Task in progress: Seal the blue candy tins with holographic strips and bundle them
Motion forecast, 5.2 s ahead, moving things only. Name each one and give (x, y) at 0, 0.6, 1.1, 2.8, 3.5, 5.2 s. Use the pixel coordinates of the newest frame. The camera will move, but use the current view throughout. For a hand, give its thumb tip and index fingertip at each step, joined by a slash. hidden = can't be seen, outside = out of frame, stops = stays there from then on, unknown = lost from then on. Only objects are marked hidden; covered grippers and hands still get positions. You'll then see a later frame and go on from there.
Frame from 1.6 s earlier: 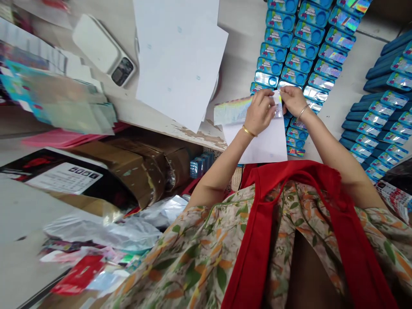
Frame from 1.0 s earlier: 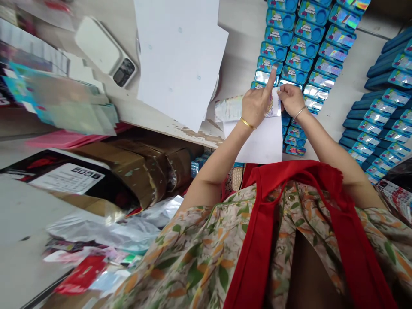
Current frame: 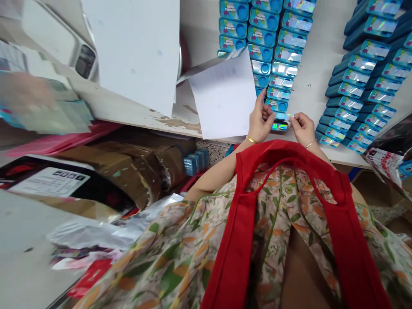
long row of blue candy tins: (279, 96) (279, 96) (279, 96) (279, 96) (285, 93) (325, 90)
left hand: (279, 112)/(267, 89) (276, 112)/(267, 92) (277, 110)/(266, 91) (280, 115)/(271, 97) (285, 135)/(292, 104) unknown

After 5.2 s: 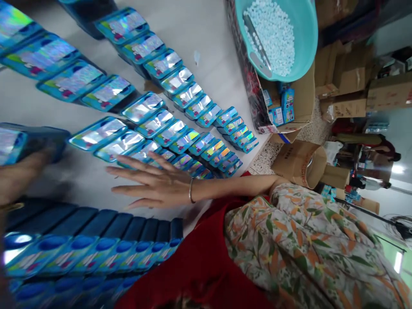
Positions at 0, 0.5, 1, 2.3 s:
long row of blue candy tins: (164, 160) (156, 157) (163, 153) (165, 176)
short row of blue candy tins: hidden hidden outside (11, 77)
right hand: (140, 193)/(116, 190) (149, 186)/(116, 191) (147, 204)/(132, 197) (85, 250)/(84, 222)

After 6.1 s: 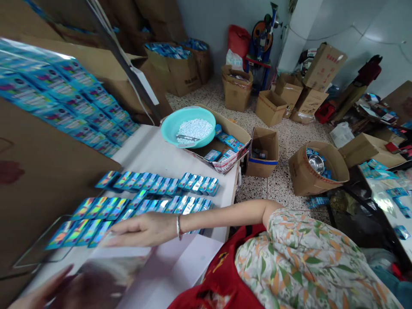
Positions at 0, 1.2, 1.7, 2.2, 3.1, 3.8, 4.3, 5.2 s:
holographic sticker sheet with white backing: (145, 275) (158, 253) (157, 253) (177, 230) (168, 234) (170, 229) (164, 225) (138, 200)
holographic strip: hidden hidden hidden hidden (27, 254) (54, 237) (29, 296) outside
right hand: (119, 270)/(108, 253) (111, 252)/(118, 232) unknown

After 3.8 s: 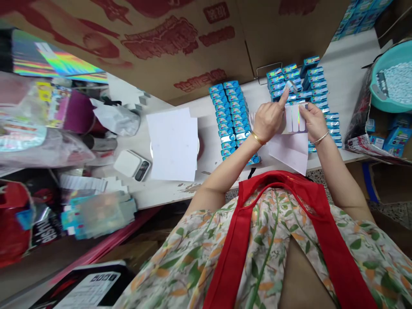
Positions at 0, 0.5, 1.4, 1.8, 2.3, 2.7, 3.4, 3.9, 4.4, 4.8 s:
holographic sticker sheet with white backing: (290, 139) (290, 132) (305, 104) (305, 104) (305, 104) (305, 104) (305, 104) (305, 104) (305, 104) (296, 116)
holographic strip: (292, 87) (261, 100) (224, 116) (215, 96) (222, 101) (216, 101) (238, 102) (239, 108) hidden hidden
holographic strip: hidden hidden (244, 127) (238, 108) (241, 113) (242, 117) (239, 112) (239, 112) hidden hidden
left hand: (283, 109)/(285, 92) (283, 118)/(286, 96) (236, 122)/(221, 116) (230, 104)/(213, 95) (234, 111)/(219, 98) (235, 111)/(217, 102) (232, 104)/(231, 105) (235, 108)/(230, 108) (238, 88)/(233, 89) (309, 77)/(308, 79)
right hand: (301, 103)/(295, 111) (310, 95)/(307, 102) (245, 118)/(252, 127) (239, 101)/(247, 110) (244, 107)/(249, 113) (244, 111)/(250, 111) (240, 95)/(246, 105) (243, 102)/(247, 109) (260, 79)/(264, 76) (318, 109)/(315, 108)

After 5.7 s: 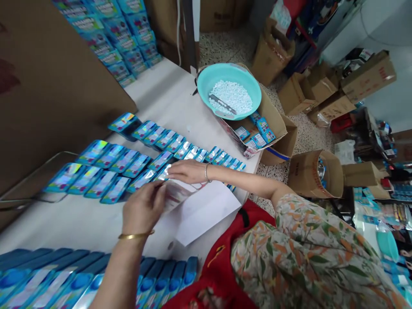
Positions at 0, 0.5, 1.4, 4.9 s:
holographic sticker sheet with white backing: (196, 204) (195, 206) (188, 194) (162, 190)
holographic strip: hidden hidden (150, 161) outside
left hand: (168, 188)/(173, 182) (170, 185)/(171, 173) (148, 179)/(145, 163) outside
right hand: (164, 179)/(172, 181) (156, 174)/(170, 174) (147, 170)/(170, 164) outside

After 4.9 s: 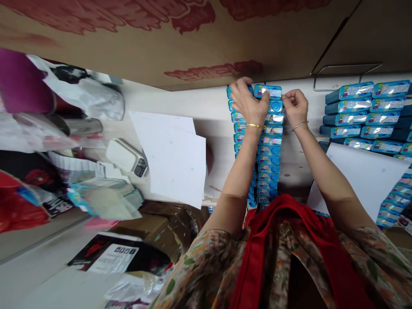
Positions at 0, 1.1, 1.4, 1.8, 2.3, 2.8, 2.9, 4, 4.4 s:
holographic sticker sheet with white backing: (360, 180) (391, 219) (391, 219) (354, 214) (350, 192) (354, 192) (354, 192) (366, 180) (366, 180)
holographic strip: hidden hidden hidden hidden (347, 169) (369, 132) (370, 138) (249, 128) (247, 127)
left hand: (269, 90)/(255, 84) (378, 194)/(374, 179) (367, 184)/(365, 182) (353, 171)/(355, 161) (344, 179)/(341, 175) (345, 150)/(357, 137) (345, 154)/(358, 142) (263, 143)/(249, 127) (266, 142)/(244, 129)
right hand: (278, 93)/(275, 93) (319, 199)/(314, 188) (365, 226)/(352, 211) (373, 173)/(360, 169) (359, 146)/(354, 152) (361, 146)/(356, 151) (362, 145)/(357, 150) (280, 149)/(284, 153) (280, 143)/(282, 147)

